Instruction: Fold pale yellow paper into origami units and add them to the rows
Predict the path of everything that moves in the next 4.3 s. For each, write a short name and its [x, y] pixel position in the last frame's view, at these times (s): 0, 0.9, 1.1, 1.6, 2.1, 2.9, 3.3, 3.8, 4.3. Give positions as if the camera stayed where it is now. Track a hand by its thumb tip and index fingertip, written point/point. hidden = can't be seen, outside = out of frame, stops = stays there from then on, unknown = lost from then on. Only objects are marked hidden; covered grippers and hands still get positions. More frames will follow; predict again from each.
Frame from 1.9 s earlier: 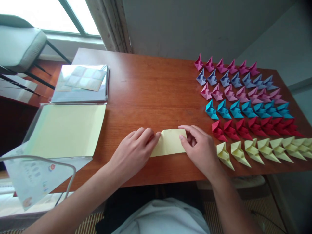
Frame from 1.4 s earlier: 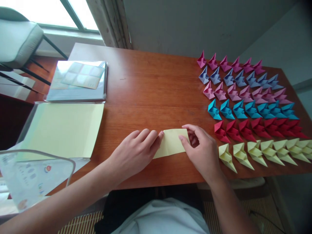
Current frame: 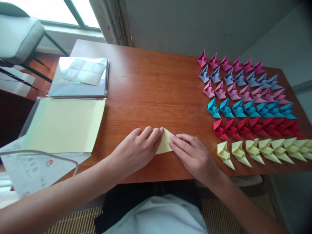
pale yellow folded paper: [164, 142] [164, 142] [164, 142] [167, 142] [167, 143] [167, 141] [167, 141] [165, 150] [172, 129]
left hand: [153, 141]/[163, 130] [153, 141]/[163, 131] [153, 142]/[162, 130] [157, 145]/[166, 135] [156, 148]/[167, 137] [163, 172]/[170, 145] [163, 167]/[170, 145] [161, 152]/[166, 136] [170, 124]/[166, 124]
right hand: [177, 151]/[168, 145] [178, 151]/[167, 146] [178, 151]/[168, 146] [177, 150]/[169, 145] [177, 152]/[168, 146] [174, 133]/[183, 136] [198, 142]/[200, 145] [179, 145]/[182, 148] [180, 125]/[178, 119]

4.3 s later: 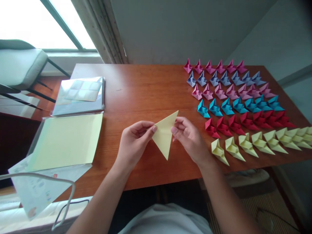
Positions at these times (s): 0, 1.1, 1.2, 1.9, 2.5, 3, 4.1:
pale yellow folded paper: [164, 133] [168, 131] [168, 131] [167, 131] [168, 135] [168, 136] [161, 126]
left hand: [161, 129]/[158, 129] [163, 128]/[164, 125] [163, 128]/[165, 125] [172, 136]/[169, 122] [174, 142]/[174, 127] [175, 142]/[175, 127] [166, 131]/[168, 122]
right hand: [170, 128]/[170, 123] [175, 128]/[167, 126] [175, 128]/[167, 127] [170, 131]/[165, 126] [171, 132]/[167, 127] [174, 129]/[171, 125] [164, 143]/[166, 118]

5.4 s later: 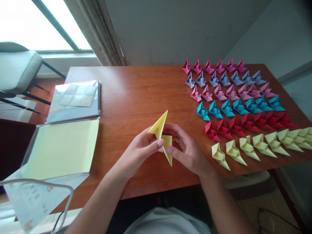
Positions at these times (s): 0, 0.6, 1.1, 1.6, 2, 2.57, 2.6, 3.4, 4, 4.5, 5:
pale yellow folded paper: [162, 136] [162, 136] [165, 137] [165, 138] [165, 140] [165, 137] [166, 137] [170, 137] [169, 146] [169, 150] [165, 147]
left hand: [166, 141]/[169, 130] [167, 141]/[169, 132] [171, 147]/[167, 127] [170, 150]/[167, 126] [172, 148]/[169, 126] [170, 145]/[165, 125] [169, 145]/[165, 125] [162, 138]/[168, 127] [159, 132]/[166, 135] [162, 134]/[165, 131] [161, 134]/[163, 135]
right hand: [165, 147]/[163, 127] [165, 147]/[163, 127] [171, 140]/[166, 138] [170, 139]/[168, 140] [168, 140]/[168, 141] [171, 138]/[167, 132] [171, 138]/[167, 131] [169, 139]/[172, 144] [173, 142]/[166, 141] [174, 142]/[167, 138] [177, 140]/[170, 135]

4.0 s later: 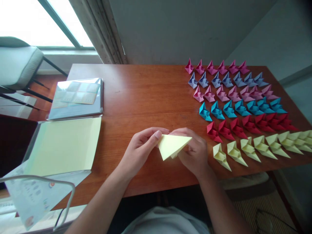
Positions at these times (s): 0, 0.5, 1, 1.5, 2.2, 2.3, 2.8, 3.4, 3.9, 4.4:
pale yellow folded paper: [172, 146] [171, 149] [168, 146] [165, 149] [167, 149] [168, 151] [170, 154] [149, 130] stops
left hand: [162, 131]/[169, 135] [165, 134]/[168, 131] [164, 133]/[165, 134] [167, 138]/[168, 131] [170, 144]/[162, 153] [171, 147]/[163, 155] [175, 152]/[165, 158] [151, 122]/[152, 126] stops
right hand: [175, 141]/[168, 140] [177, 141]/[170, 137] [180, 140]/[173, 134] [169, 142]/[167, 132] [173, 135]/[170, 136] [172, 135]/[171, 138] [173, 134]/[173, 139] [167, 144]/[165, 136] [158, 148]/[157, 141] [162, 148]/[162, 139]

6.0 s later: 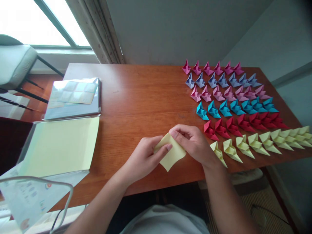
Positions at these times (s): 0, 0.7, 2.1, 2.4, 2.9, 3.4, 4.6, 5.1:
pale yellow folded paper: [170, 151] [168, 150] [163, 146] stops
left hand: [172, 148]/[167, 157] [170, 142]/[163, 154] [155, 150]/[163, 144] [162, 154]/[165, 144] [157, 153]/[165, 142] [159, 151]/[164, 148] [161, 146]/[163, 148] [159, 140]/[161, 132]
right hand: [171, 132]/[170, 141] [170, 137]/[171, 144] [178, 140]/[173, 141] [176, 147]/[169, 142] [172, 147]/[165, 146] [170, 146]/[165, 149] [173, 144]/[171, 147] [169, 140]/[172, 146]

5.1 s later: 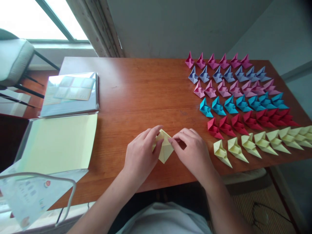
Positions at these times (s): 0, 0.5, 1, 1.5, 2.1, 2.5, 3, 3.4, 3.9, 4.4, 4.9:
left hand: [160, 138]/[161, 130] [158, 138]/[160, 132] [162, 151]/[168, 138] [168, 156]/[167, 140] [173, 161]/[166, 138] [177, 166]/[169, 143] [192, 179]/[174, 144] [191, 177]/[174, 144] [174, 173]/[166, 145] [152, 168]/[149, 146] [160, 143]/[161, 129]
right hand: [170, 139]/[173, 144] [171, 136]/[174, 143] [171, 135]/[175, 143] [171, 136]/[175, 143] [163, 129]/[169, 132] [163, 129]/[169, 132] [164, 129]/[169, 133] [184, 140]/[174, 136] [183, 154]/[173, 144] [183, 152]/[174, 144] [179, 143]/[175, 144]

